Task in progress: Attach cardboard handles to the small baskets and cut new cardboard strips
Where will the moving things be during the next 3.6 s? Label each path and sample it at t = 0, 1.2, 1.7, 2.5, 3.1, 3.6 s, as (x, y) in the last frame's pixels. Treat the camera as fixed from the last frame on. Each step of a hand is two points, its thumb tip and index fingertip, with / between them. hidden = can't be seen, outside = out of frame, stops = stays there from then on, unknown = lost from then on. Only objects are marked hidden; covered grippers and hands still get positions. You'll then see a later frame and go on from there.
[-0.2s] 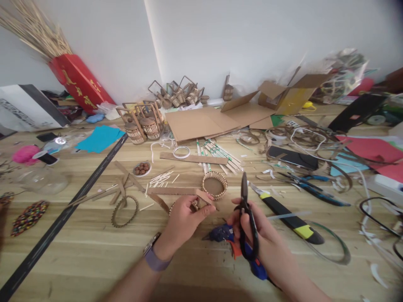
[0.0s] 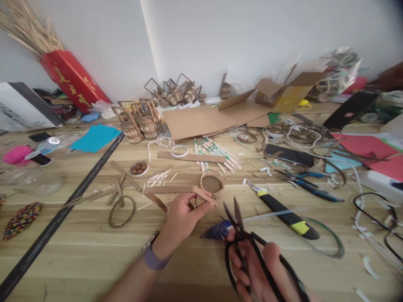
black scissors: (249, 250) (225, 242) (224, 242) (243, 186) (234, 189) (234, 189)
left hand: (212, 201)/(212, 199) (211, 202)/(212, 200) (209, 201)/(210, 199) (201, 206)/(207, 204) (202, 206)/(206, 208) (199, 203)/(205, 195)
right hand: (262, 240)/(229, 244) (229, 211)/(206, 229) (223, 213)/(206, 227) (241, 185)/(244, 181) (209, 201)/(206, 192) (199, 199)/(193, 200)

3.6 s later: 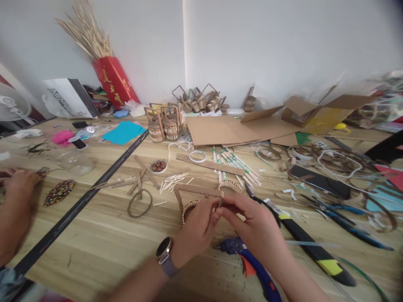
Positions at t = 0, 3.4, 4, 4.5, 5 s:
blue hot glue gun: (244, 253) (290, 237) (265, 232) (256, 227) (253, 227)
cardboard handle strip: (198, 190) (192, 189) (190, 189) (195, 188) (196, 189)
left hand: (219, 211)/(225, 205) (215, 206)/(218, 204) (211, 204)/(217, 202) stops
right hand: (221, 207)/(214, 207) (279, 250)/(267, 248) (252, 236)/(248, 246) (246, 226)/(240, 243) (242, 226)/(239, 244)

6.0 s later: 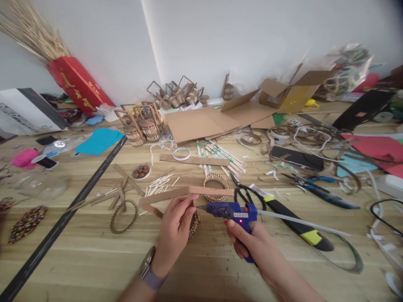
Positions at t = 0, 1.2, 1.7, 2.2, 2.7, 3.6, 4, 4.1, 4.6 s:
right hand: (226, 218)/(234, 237) (227, 214)/(235, 233) (229, 214)/(239, 239) (229, 217)/(242, 245) (228, 217)/(240, 244) (233, 217)/(231, 239) (231, 217)/(234, 238) (232, 216)/(235, 240) (232, 218)/(240, 244)

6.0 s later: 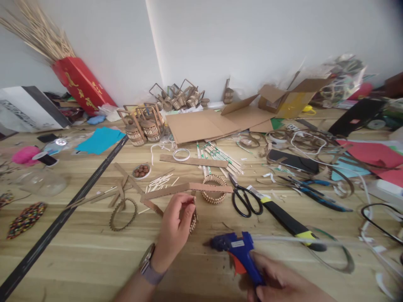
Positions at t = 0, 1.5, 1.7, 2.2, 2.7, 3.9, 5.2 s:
left hand: (191, 204)/(194, 201) (192, 205)/(196, 202) (192, 205)/(195, 202) (193, 205)/(197, 204) (194, 206)/(197, 207) (200, 199)/(205, 196) (199, 198)/(204, 193)

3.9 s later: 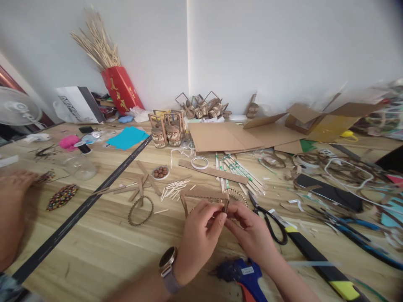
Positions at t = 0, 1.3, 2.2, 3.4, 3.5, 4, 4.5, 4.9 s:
cardboard handle strip: (204, 195) (204, 196) (206, 201) (202, 202) stops
left hand: (222, 213)/(227, 210) (220, 211)/(224, 207) (224, 214)/(226, 210) (225, 215)/(224, 216) (225, 216)/(225, 215) (220, 204)/(230, 214) (220, 206)/(227, 221) (218, 206)/(228, 219)
right hand: (221, 217)/(220, 218) (221, 215)/(219, 218) (221, 214)/(224, 225) (225, 215)/(224, 230) (223, 215)/(224, 228) (221, 214)/(223, 223) stops

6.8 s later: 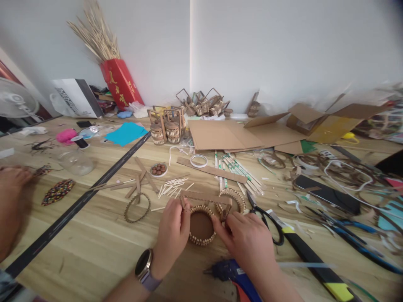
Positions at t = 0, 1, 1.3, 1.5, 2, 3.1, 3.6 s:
left hand: (187, 205)/(192, 209) (188, 207)/(193, 211) (188, 208)/(192, 215) (188, 208)/(192, 215) (189, 208)/(192, 215) (183, 211)/(183, 195) (197, 234)/(201, 222)
right hand: (216, 214)/(227, 231) (221, 210)/(227, 228) (221, 210)/(227, 228) (221, 210)/(227, 228) (222, 210)/(229, 227) (241, 214)/(233, 217) (232, 201)/(226, 207)

